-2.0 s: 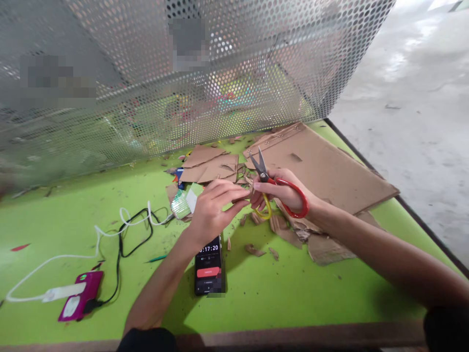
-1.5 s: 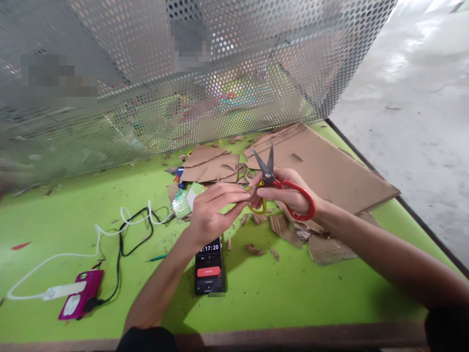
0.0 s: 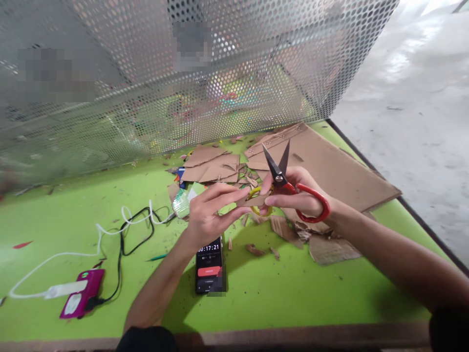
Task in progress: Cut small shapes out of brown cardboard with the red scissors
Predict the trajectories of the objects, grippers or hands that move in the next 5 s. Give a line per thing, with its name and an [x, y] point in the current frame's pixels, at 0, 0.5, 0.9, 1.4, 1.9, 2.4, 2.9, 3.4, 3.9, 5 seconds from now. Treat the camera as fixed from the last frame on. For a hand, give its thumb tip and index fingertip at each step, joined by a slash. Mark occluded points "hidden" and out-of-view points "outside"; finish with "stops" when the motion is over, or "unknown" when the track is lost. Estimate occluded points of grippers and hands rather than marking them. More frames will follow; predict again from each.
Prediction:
red-handled scissors: [283, 186] [282, 185] [282, 184] [283, 184] [284, 184] [284, 186] [284, 186] [285, 179] [282, 193] [286, 195]
small cardboard cutout: [255, 201] [255, 198] [253, 197] [252, 197] [253, 197] [253, 198] [253, 199] [250, 197] [251, 207] [254, 213]
left hand: [251, 210]/[253, 189] [246, 198]/[248, 187] [247, 198]/[244, 187] [246, 199]/[242, 187] [248, 200]/[243, 188] [248, 205]/[245, 192] [250, 208]/[244, 196] [242, 202]/[236, 193] [233, 224]/[245, 220] [236, 227]/[249, 227]
right hand: [265, 206]/[264, 197] [265, 203]/[265, 194] [263, 201]/[264, 192] [261, 198]/[263, 190] [261, 198]/[262, 191] [262, 198]/[262, 192] [263, 199]/[262, 193] [266, 183]/[261, 181] [259, 214]/[258, 199] [266, 214]/[267, 206]

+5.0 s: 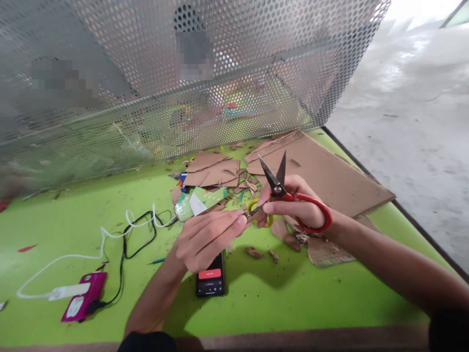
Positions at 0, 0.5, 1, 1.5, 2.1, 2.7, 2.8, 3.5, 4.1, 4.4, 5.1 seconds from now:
red-handled scissors: [281, 197] [279, 190] [287, 183] [286, 191] [285, 189] [285, 190] [285, 190] [283, 192] [285, 191] [282, 191] [282, 186]
small cardboard cutout: [253, 213] [251, 207] [249, 204] [251, 215] [257, 244] stops
tapered cardboard strip: hidden hidden hidden hidden hidden hidden hidden [259, 170] [255, 185] [246, 191] [238, 190]
left hand: [236, 228]/[248, 226] [242, 213]/[241, 210] [243, 207]/[239, 201] [248, 220]/[251, 213] [249, 243]/[250, 243] [244, 224]/[240, 216] [237, 211]/[234, 203] [252, 174]/[259, 166] [257, 198]/[255, 179] [251, 195]/[250, 188] [240, 189]/[237, 188]
right hand: [263, 214]/[264, 207] [261, 196]/[260, 201] [286, 182]/[288, 181] [287, 193]/[285, 189] [289, 192]/[285, 188] [288, 192]/[284, 187] [288, 192]/[284, 187] [288, 192]/[285, 190] [287, 192]/[286, 190] [285, 193]/[284, 190] [279, 186]/[279, 184]

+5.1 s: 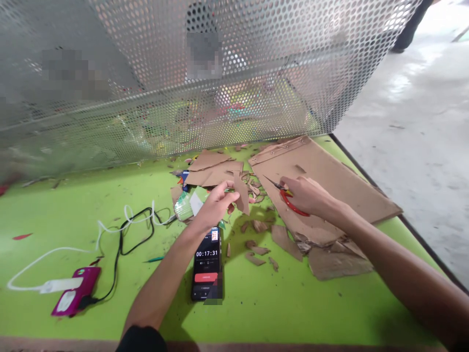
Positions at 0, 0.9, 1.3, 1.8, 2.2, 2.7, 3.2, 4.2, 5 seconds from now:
red-handled scissors: [285, 192] [277, 197] [288, 189] [296, 180] [296, 180] [292, 180] [278, 195] [282, 198] [289, 197]
small cardboard cutout: [259, 250] [259, 250] [259, 250] [258, 249] [252, 236] [251, 226] [248, 201] [257, 206] [260, 208]
tapered cardboard strip: [241, 194] [243, 195] [254, 191] [262, 180] [262, 180] [262, 180] [251, 199] [254, 203] [255, 206]
left hand: [244, 192]/[240, 191] [249, 197]/[232, 196] [260, 214]/[249, 207] [252, 251]/[255, 250] [249, 239]/[252, 238] [249, 230]/[254, 229] [248, 206]/[250, 200] [252, 212]/[255, 208] [257, 215]/[256, 209]
right hand: [283, 191]/[282, 189] [259, 204]/[261, 205] [268, 194]/[274, 197] [274, 180]/[284, 187] [273, 180]/[285, 186] [270, 180]/[282, 187] [261, 199]/[270, 205] [266, 203]/[267, 211] [269, 208]/[266, 198]

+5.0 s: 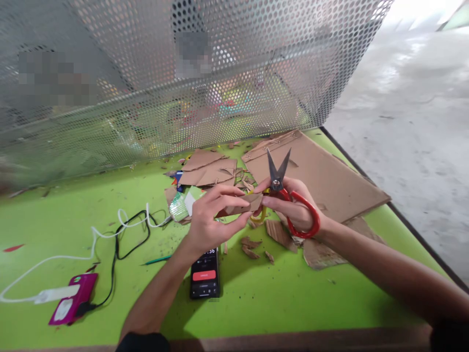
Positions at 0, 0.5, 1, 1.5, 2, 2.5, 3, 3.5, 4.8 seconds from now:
left hand: [249, 211]/[247, 205] [250, 212]/[249, 208] [250, 214]/[253, 204] [248, 213]/[252, 207] [250, 214]/[255, 207] [252, 206]/[242, 194] [250, 206]/[239, 190] [249, 212]/[250, 205] [245, 206]/[243, 203]

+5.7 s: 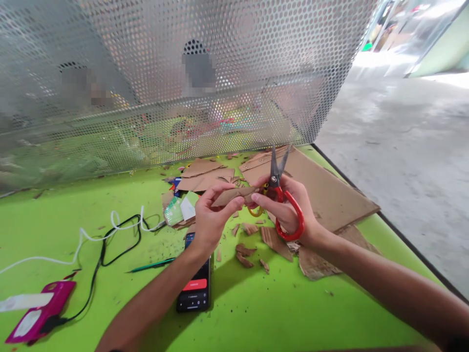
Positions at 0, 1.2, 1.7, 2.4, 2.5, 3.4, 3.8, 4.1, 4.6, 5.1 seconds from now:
left hand: [245, 199]/[233, 187] [242, 198]/[236, 185] [240, 197]/[236, 188] [238, 207]/[242, 202] [239, 207]/[243, 203] [245, 198]/[236, 185] [243, 197]/[237, 186] [244, 198]/[238, 186] [245, 200]/[234, 182] [245, 204]/[232, 182]

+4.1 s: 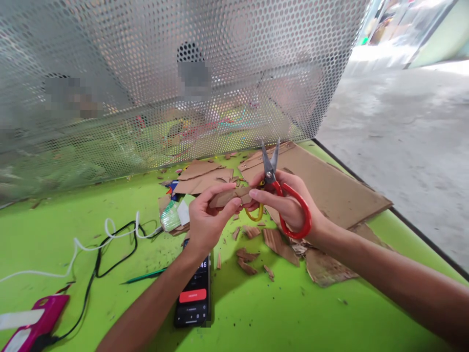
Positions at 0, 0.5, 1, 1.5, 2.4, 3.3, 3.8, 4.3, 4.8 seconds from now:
red-handled scissors: [271, 184] [276, 184] [278, 186] [277, 188] [270, 190] [269, 191] [261, 196] [273, 188] [275, 186]
small cardboard cutout: [244, 197] [245, 197] [244, 199] [243, 198] [241, 198] [243, 208] [240, 201] [242, 197] [245, 198]
tapered cardboard strip: [232, 197] [232, 195] [231, 196] [230, 194] [228, 194] [242, 193] [248, 193] [253, 188] [255, 188]
left hand: [242, 199]/[235, 186] [242, 201]/[229, 182] [242, 206]/[227, 182] [243, 198]/[239, 194] [240, 199]/[237, 198] [244, 206]/[238, 205] [239, 206]/[245, 197] [243, 204]/[245, 187] [243, 209]/[243, 190]
right hand: [246, 195]/[252, 187] [248, 193]/[256, 188] [248, 197]/[257, 190] [248, 195]/[257, 190] [247, 197]/[252, 194] [237, 204]/[254, 190] [234, 207]/[248, 195] [244, 197]/[251, 188] [250, 192]/[254, 185]

